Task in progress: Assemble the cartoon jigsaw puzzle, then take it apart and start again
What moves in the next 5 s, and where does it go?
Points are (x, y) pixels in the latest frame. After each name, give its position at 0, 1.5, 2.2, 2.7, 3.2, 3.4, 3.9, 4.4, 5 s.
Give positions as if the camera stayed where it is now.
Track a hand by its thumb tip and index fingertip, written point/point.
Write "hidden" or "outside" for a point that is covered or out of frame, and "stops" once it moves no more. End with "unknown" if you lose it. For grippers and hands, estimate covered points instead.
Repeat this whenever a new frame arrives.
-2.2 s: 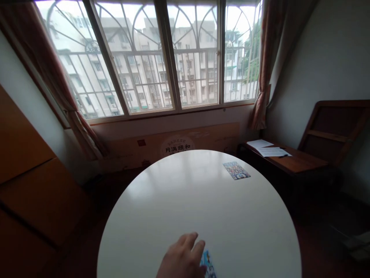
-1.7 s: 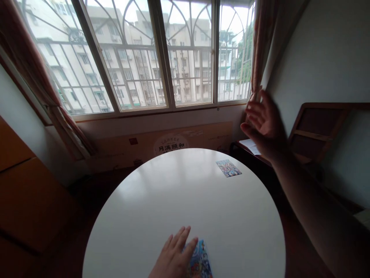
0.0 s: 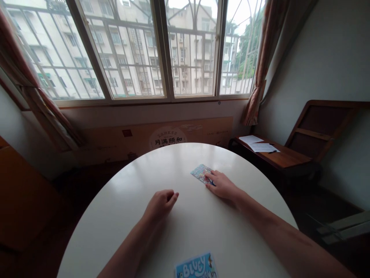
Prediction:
cartoon jigsaw puzzle: (204, 175) (192, 194) (191, 196) (191, 199) (191, 200) (192, 200) (196, 210) stops
left hand: (178, 194)/(168, 203) (176, 185)/(175, 186) (178, 192)/(175, 187) (178, 195)/(176, 189) (178, 196)/(176, 190) (178, 197)/(176, 190) (183, 201)/(183, 191) (183, 200)/(183, 191) (178, 193)/(184, 188)
right hand: (207, 185)/(205, 174) (202, 179)/(200, 176) (201, 203)/(197, 179) (203, 207)/(196, 179) (205, 203)/(196, 180) (203, 199)/(196, 182) (193, 202)/(187, 198) (190, 204)/(183, 196) (190, 204)/(183, 196)

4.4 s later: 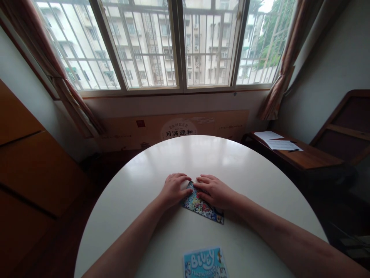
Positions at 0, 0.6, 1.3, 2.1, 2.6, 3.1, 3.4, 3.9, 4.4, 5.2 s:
left hand: (191, 190)/(192, 181) (186, 183)/(193, 179) (187, 184)/(193, 182) (189, 182)/(193, 180) stops

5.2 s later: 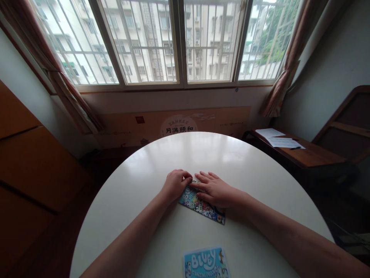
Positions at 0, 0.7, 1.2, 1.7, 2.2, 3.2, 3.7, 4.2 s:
left hand: (191, 179)/(193, 180) (189, 180)/(192, 181) (188, 178)/(191, 179) (192, 187)/(188, 186) (196, 187)/(199, 181) (207, 197)/(209, 184) stops
right hand: (197, 197)/(189, 184) (196, 196)/(189, 185) (197, 196)/(190, 185) (202, 186)/(199, 181) (211, 177)/(208, 174) (209, 181)/(207, 180) stops

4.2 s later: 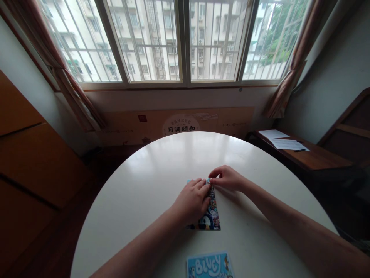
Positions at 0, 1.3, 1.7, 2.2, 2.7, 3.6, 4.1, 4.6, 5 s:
small blue jigsaw piece: hidden hidden hidden (202, 181) (204, 181) (201, 179) (195, 175) (197, 171) (199, 174)
left hand: (209, 199)/(212, 185) (206, 195)/(209, 182) (198, 181)/(201, 179) (199, 185)/(202, 183) (200, 184)/(203, 183) (200, 178)/(201, 180) (195, 175)/(196, 176) (196, 171)/(196, 172) (197, 170)/(196, 169)
right hand: (211, 181)/(208, 180) (209, 177)/(204, 173) (206, 178)/(200, 172) (207, 181)/(202, 179) (211, 180)/(206, 177) (206, 179)/(202, 168) (208, 174)/(206, 168) (207, 171)/(204, 172) (209, 172)/(206, 172)

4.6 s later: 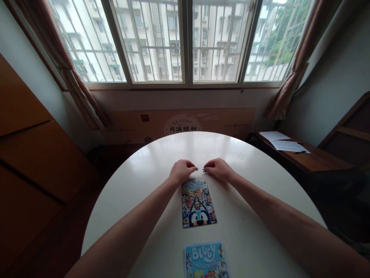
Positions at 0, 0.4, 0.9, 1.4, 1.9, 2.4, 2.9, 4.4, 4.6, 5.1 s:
blue corner jigsaw piece: (205, 171) (206, 172) hidden hidden hidden hidden hidden (198, 173) stops
small blue jigsaw piece: (196, 168) (198, 172) (189, 174) stops
small blue jigsaw piece: hidden hidden hidden (194, 181) (197, 177) (198, 173) (197, 177) hidden hidden hidden
small blue jigsaw piece: hidden hidden hidden hidden (191, 181) (190, 172) (184, 175) (182, 174) hidden hidden
left hand: (196, 169)/(195, 169) (196, 168)/(196, 167) (189, 182)/(190, 182) (189, 182)/(191, 182) (189, 181)/(192, 181) (190, 172)/(191, 172) (185, 173)/(187, 175) (182, 172)/(182, 174) (185, 185)/(184, 186) (185, 188)/(185, 188)
right hand: (206, 169)/(203, 170) (207, 170)/(205, 170) (196, 179)/(195, 180) (196, 181)/(195, 181) (198, 177)/(198, 178) (201, 172)/(199, 173) (202, 176)/(194, 177) (194, 192)/(192, 190) (195, 191)/(194, 191) (195, 195)/(189, 194)

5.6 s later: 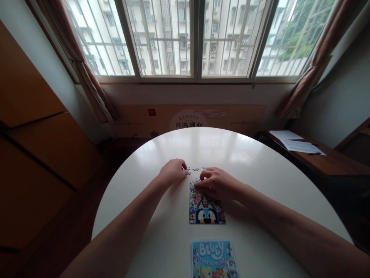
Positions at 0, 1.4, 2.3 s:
left hand: (187, 173)/(186, 172) (192, 187)/(191, 186) (189, 179)/(188, 180)

